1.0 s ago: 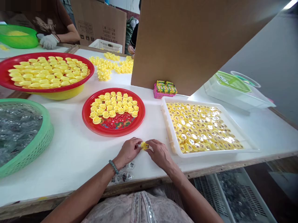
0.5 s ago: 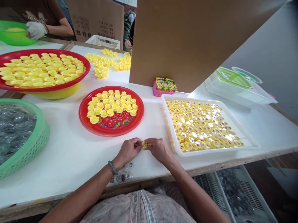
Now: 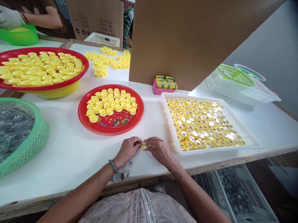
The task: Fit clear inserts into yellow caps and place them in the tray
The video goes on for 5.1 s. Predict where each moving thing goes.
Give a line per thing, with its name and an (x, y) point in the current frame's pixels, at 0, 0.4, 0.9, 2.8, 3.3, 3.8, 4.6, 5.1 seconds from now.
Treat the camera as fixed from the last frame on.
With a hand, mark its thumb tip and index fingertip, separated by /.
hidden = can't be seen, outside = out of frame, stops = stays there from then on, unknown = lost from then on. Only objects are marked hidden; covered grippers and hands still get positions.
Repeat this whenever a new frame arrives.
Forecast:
yellow cap: (144, 146) (145, 147) (145, 147) (252, 136) (243, 136) hidden hidden hidden
right hand: (147, 147)/(142, 142) (147, 148)/(143, 142) (147, 149)/(144, 145) (251, 138)/(250, 136) (241, 137)/(243, 137) (246, 126)/(242, 124) (134, 165)/(133, 168) (136, 154)/(134, 157)

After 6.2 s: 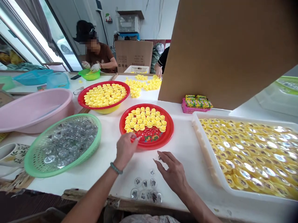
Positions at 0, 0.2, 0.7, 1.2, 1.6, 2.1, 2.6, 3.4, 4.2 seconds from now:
yellow cap: (130, 131) (132, 132) (150, 147) (167, 164) (167, 165) (168, 166) (169, 168) stops
clear printed insert: (160, 158) (164, 161) (179, 165) (188, 173) (176, 167) (169, 164) (170, 166) stops
left hand: (139, 139)/(138, 137) (130, 133)/(132, 129) (152, 147)/(150, 146) (172, 164)/(164, 164) (161, 162)/(169, 158) (165, 164)/(169, 163) (165, 165)/(169, 166) stops
right hand: (159, 161)/(156, 153) (162, 163)/(159, 155) (175, 170)/(176, 163) (187, 179)/(186, 170) (175, 173)/(173, 164) (171, 169)/(168, 165) (173, 171)/(168, 165) (172, 171)/(168, 163) (173, 173)/(169, 166)

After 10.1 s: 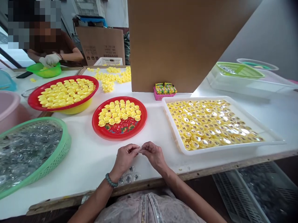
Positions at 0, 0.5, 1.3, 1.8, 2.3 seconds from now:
yellow cap: (112, 121) (112, 121) (112, 125) (139, 144) (138, 145)
clear printed insert: (140, 150) (138, 145) (144, 146) (149, 146) (140, 144)
left hand: (140, 148)/(141, 148) (139, 146)/(141, 145) (112, 126)/(111, 124) (138, 146)/(142, 145) (139, 146)/(140, 138)
right hand: (140, 151)/(142, 149) (140, 149)/(137, 143) (141, 150)/(141, 143) (146, 151)/(147, 144) (142, 146)/(137, 144)

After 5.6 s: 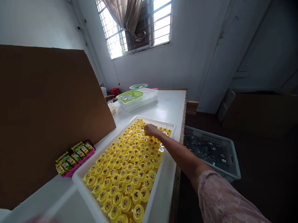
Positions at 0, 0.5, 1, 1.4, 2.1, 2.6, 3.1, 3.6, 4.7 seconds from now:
right hand: (144, 134)/(144, 132) (144, 136)/(145, 134) (121, 161)/(117, 157) unknown

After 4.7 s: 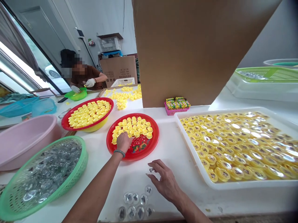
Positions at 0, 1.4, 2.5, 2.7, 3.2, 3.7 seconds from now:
yellow cap: (129, 136) (154, 169) (156, 176) (155, 176) (158, 181) (155, 180)
clear printed insert: (152, 170) (155, 169) (156, 175) (156, 176) (158, 180) (155, 179)
left hand: (133, 137)/(129, 136) (152, 170)/(154, 168) (157, 171)/(155, 170) (157, 171)/(155, 172) (157, 176)/(155, 177) (150, 168)/(149, 172)
right hand: (151, 174)/(147, 166) (158, 171)/(153, 167) (156, 179)/(155, 172) (156, 179)/(155, 174) (187, 165)/(181, 155) (192, 182)/(182, 169)

